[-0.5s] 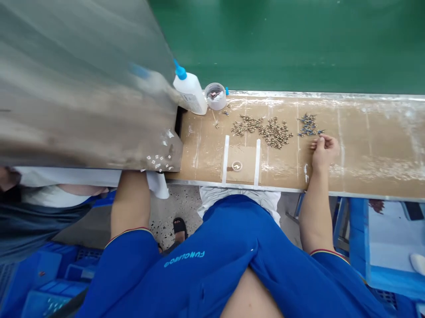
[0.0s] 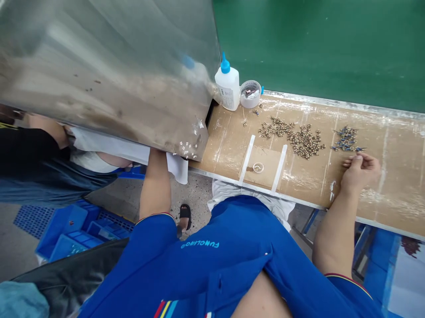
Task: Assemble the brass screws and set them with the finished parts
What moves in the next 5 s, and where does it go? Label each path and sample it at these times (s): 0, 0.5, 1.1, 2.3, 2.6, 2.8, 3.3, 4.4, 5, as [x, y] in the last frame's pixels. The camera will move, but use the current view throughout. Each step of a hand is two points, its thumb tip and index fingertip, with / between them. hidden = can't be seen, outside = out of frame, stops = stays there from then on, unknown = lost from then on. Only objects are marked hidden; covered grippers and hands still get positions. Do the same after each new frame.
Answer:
small dark metal pin: hidden [147, 154] [233, 165] [261, 153] stops
right hand: [354, 154]/[357, 156] [351, 147]/[358, 157] [325, 159]/[328, 160] [251, 172]/[253, 174] [254, 172]/[256, 173] [255, 171]/[255, 172] [257, 165]/[254, 166] [263, 161]/[261, 167] [279, 143]/[274, 150]

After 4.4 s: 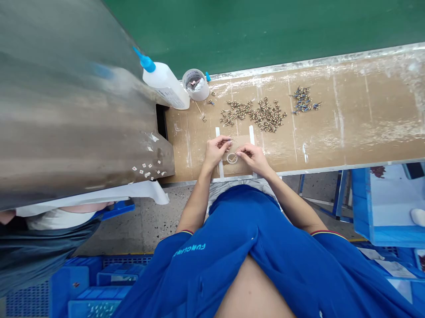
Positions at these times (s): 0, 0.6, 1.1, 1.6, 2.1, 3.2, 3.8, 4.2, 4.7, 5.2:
small brass screw: hidden hidden hidden hidden hidden [231, 123] [239, 135] [234, 138] stops
right hand: [234, 151]/[236, 157] [240, 130]/[240, 136] [232, 132]/[235, 138] [231, 134]/[234, 140] [230, 135]/[233, 141] [232, 125]/[230, 125] [236, 133]/[238, 135] [231, 136]/[236, 138] [232, 139]/[236, 140] [232, 141]/[237, 142]

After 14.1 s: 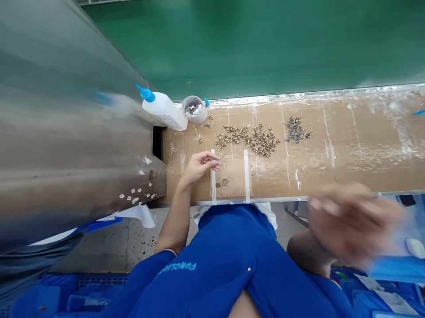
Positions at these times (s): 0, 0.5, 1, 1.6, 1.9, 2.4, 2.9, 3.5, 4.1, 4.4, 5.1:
small dark metal pin: [220, 162] [225, 162] [226, 162] [231, 162] stops
left hand: [221, 163]/[218, 161] [224, 162]/[224, 161] [228, 164]/[227, 162] stops
right hand: [361, 241]/[343, 212] [228, 181]/[227, 178] [226, 181]/[224, 183] [241, 157]/[240, 159] [234, 154]/[235, 157] [233, 155]/[233, 159] [232, 156]/[232, 159] [232, 157]/[231, 160] [235, 160]/[234, 163] [228, 181]/[226, 185] [274, 153]/[274, 154]

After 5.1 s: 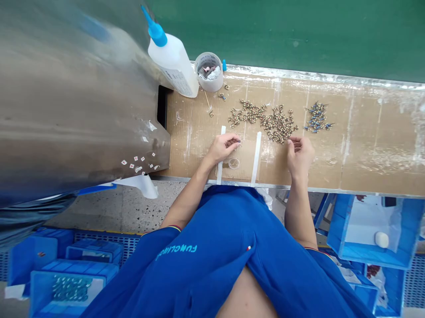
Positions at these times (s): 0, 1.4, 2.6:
small brass screw: [288, 140] [244, 140] [243, 142]
right hand: [289, 139]/[287, 140] [243, 138]/[244, 140] [240, 143]/[244, 146]

